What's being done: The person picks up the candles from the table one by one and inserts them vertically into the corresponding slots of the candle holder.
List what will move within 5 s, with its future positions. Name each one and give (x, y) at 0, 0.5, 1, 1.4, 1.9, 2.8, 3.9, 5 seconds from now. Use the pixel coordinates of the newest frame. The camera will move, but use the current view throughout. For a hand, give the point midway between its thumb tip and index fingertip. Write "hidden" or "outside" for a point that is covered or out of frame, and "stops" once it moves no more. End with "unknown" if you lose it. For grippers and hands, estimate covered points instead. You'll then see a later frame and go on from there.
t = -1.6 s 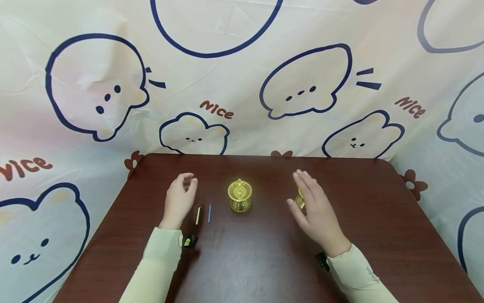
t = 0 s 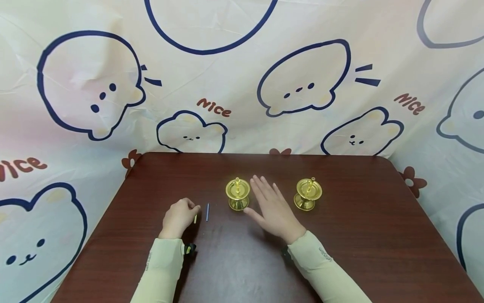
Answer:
yellow candle: (196, 216) (196, 214) (196, 214) (196, 213) (197, 209) (197, 210) (209, 198) (216, 186)
left hand: (192, 210) (193, 214) (191, 216) (191, 213) (191, 213) (194, 207) (205, 194) (212, 183)

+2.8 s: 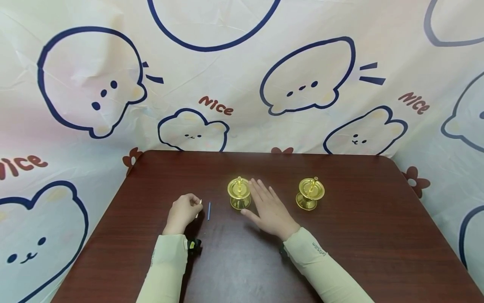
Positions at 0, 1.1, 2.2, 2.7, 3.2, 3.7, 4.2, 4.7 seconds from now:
yellow candle: (199, 209) (211, 197) (218, 186) (220, 183) (223, 180) (228, 177) (231, 175) (235, 173)
left hand: (195, 206) (207, 193) (214, 182) (215, 179) (218, 176) (223, 174) (226, 169) (228, 168)

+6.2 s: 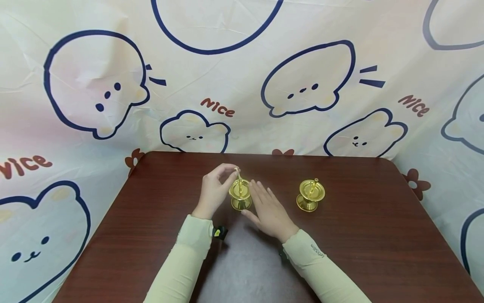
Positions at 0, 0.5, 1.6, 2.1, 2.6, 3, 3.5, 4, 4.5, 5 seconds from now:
left hand: (233, 171) (236, 171) (236, 172) (235, 172) (234, 172) (231, 175) (224, 180) (215, 186) (209, 191) (207, 197)

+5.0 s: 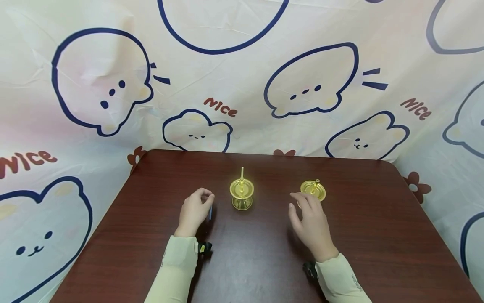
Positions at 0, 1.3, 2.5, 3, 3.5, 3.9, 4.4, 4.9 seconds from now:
blue candle: (211, 213) (211, 213) (213, 204) (212, 203) stops
left hand: (208, 195) (208, 204) (210, 208) (208, 208) (205, 208) (208, 209) (207, 208) (209, 203)
right hand: (286, 200) (314, 195) (311, 197) (311, 198) unknown

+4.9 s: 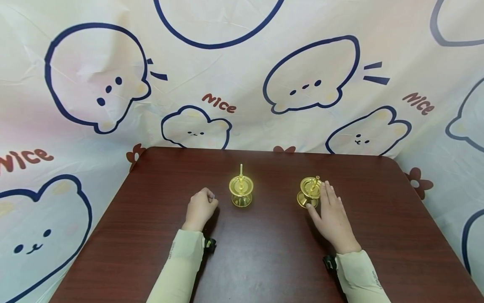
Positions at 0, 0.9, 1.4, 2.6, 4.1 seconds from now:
blue candle: (213, 198) (218, 193) (221, 192) (243, 193) (266, 188)
left hand: (208, 201) (215, 194) (217, 193) (239, 195) (261, 185)

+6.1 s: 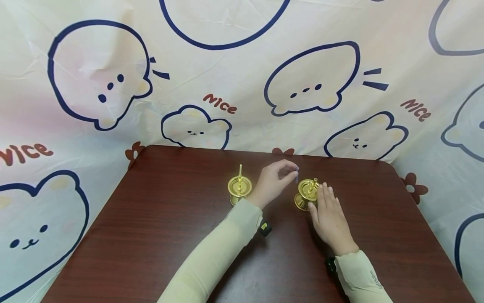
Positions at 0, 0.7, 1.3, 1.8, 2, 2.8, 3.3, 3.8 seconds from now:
blue candle: (297, 176) (304, 175) (311, 174) (315, 174) (315, 174) (318, 173) stops
left hand: (294, 171) (301, 171) (307, 170) (311, 170) (312, 170) (315, 172) stops

